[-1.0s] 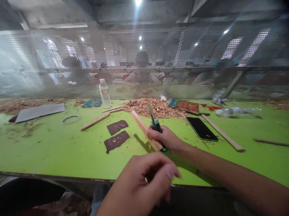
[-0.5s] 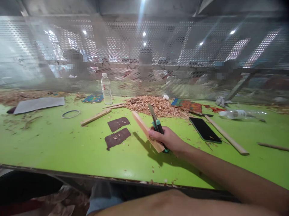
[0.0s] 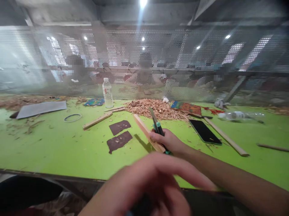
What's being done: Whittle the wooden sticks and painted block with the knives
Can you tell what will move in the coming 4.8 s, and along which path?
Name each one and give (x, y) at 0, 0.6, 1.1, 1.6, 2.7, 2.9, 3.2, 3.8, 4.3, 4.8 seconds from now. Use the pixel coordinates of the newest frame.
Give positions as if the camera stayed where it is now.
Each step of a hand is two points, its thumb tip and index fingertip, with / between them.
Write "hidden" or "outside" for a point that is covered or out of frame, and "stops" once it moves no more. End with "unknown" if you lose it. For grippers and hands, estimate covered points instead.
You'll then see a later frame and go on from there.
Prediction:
wooden block with red paint: (149, 134) (141, 148) (131, 160) (133, 165) (135, 167) (134, 166) (135, 166) (137, 166) (138, 169) (138, 170)
knife with black and teal handle: (158, 127) (155, 138) (150, 143) (149, 142) (152, 129) (158, 122) (165, 133) (161, 147) (154, 150) (152, 155)
left hand: (185, 196)/(178, 176) (140, 137)/(135, 132) (142, 143)/(138, 136) (148, 148)/(140, 138) (147, 143)/(145, 149) (144, 142)/(144, 147) (145, 144)/(146, 149) (149, 153)/(149, 148) (156, 157)/(147, 159) (158, 159)/(154, 149)
right hand: (148, 134)/(155, 141) (145, 151)/(151, 152) (149, 150)/(150, 145) (148, 149)/(148, 144) (150, 135)/(152, 135) (155, 125)/(158, 127) (164, 141)/(164, 135) (162, 155)/(161, 146) (156, 158)/(155, 148) (154, 162)/(152, 152)

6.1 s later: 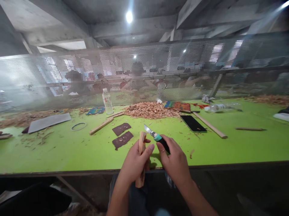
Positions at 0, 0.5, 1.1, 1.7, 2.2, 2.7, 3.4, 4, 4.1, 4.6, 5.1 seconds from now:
wooden block with red paint: (141, 159) (141, 159) (140, 159) (139, 159) (141, 160) (135, 154) (137, 147) (140, 146) (140, 145) (140, 145) (142, 147)
knife with black and teal handle: (158, 138) (152, 147) (157, 137) (152, 146) (153, 140) (155, 139) (155, 140) (152, 144) (151, 149) (151, 150) (155, 139)
right hand: (157, 144)/(158, 136) (154, 152)/(151, 144) (156, 142)/(157, 135) (153, 152)/(151, 143) (154, 146)/(154, 138) (156, 145)/(156, 138) (156, 146)/(156, 139) (154, 150)/(153, 142) (153, 153)/(151, 145) (153, 155)/(150, 146) (155, 146)/(155, 138)

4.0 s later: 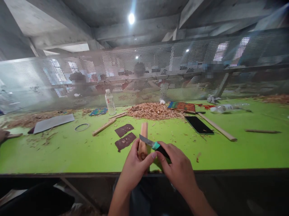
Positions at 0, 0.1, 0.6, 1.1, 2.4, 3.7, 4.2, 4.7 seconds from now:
knife with black and teal handle: (156, 146) (155, 151) (155, 152) (160, 141) (158, 143) (160, 138) (157, 145) (156, 152)
left hand: (156, 150)/(147, 139) (157, 152)/(146, 140) (157, 151)/(148, 140) (156, 148)/(148, 143) (155, 148)/(149, 144) (152, 148)/(150, 147) (150, 146)/(150, 143) (157, 151)/(152, 150)
right hand: (158, 153)/(157, 144) (157, 156)/(155, 148) (157, 158)/(153, 148) (159, 149)/(159, 140) (158, 149)/(159, 140) (160, 144)/(162, 136) (159, 151)/(158, 143) (159, 158)/(155, 148)

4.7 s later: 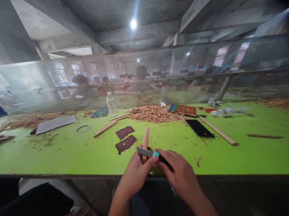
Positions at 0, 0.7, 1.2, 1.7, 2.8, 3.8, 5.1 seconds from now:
wooden block with red paint: (145, 152) (143, 152) (143, 152) (147, 154) (145, 153) (144, 153) (139, 161)
knife with black and teal handle: (156, 155) (164, 141) (156, 154) (160, 144) (155, 153) (156, 149) (160, 147)
left hand: (157, 154)/(153, 153) (154, 152)/(150, 154) (156, 155)/(151, 152) (157, 154)/(153, 157) (156, 154)/(152, 155) (156, 151)/(151, 155) (149, 159)/(148, 161)
right hand: (159, 161)/(155, 151) (165, 147)/(166, 138) (158, 160)/(154, 150) (161, 152)/(161, 142) (158, 159)/(155, 149) (157, 153)/(156, 145) (159, 153)/(160, 145)

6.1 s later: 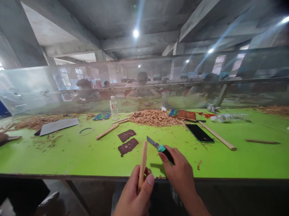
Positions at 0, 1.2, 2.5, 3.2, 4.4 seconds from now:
wooden block with red paint: (143, 170) (134, 162) (135, 171) (146, 164) (143, 170)
knife with black and teal handle: (162, 149) (165, 155) (166, 153) (164, 154) (158, 163)
left hand: (152, 174)/(151, 176) (147, 158)/(142, 150) (144, 164)/(141, 159) (148, 161)/(135, 142) (152, 161)/(149, 162)
right hand: (160, 153)/(162, 148) (161, 162)/(164, 152) (162, 157)/(165, 152) (160, 159)/(164, 153) (154, 168)/(157, 156)

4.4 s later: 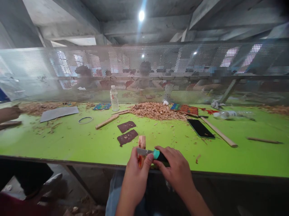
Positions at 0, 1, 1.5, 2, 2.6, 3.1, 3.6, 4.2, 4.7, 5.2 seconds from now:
wooden block with red paint: (141, 161) (140, 160) (140, 160) (140, 161) (141, 162) (142, 162) (138, 167) (133, 173) (139, 163) (141, 163)
knife with black and teal handle: (156, 155) (158, 144) (158, 144) (158, 145) (156, 157) (155, 159) (157, 154) (161, 146) (159, 153) (158, 156)
left hand: (151, 153)/(147, 154) (151, 156)/(147, 150) (149, 155)/(148, 151) (150, 155)/(148, 152) (153, 158)/(148, 153) (153, 160)/(147, 147) unknown
right hand: (152, 160)/(155, 149) (155, 149)/(159, 143) (155, 149)/(159, 143) (155, 149)/(159, 143) (153, 163)/(154, 154) (153, 167)/(154, 156) (153, 159)/(155, 149) (157, 149)/(159, 142) (156, 158)/(158, 150) (155, 162)/(156, 153)

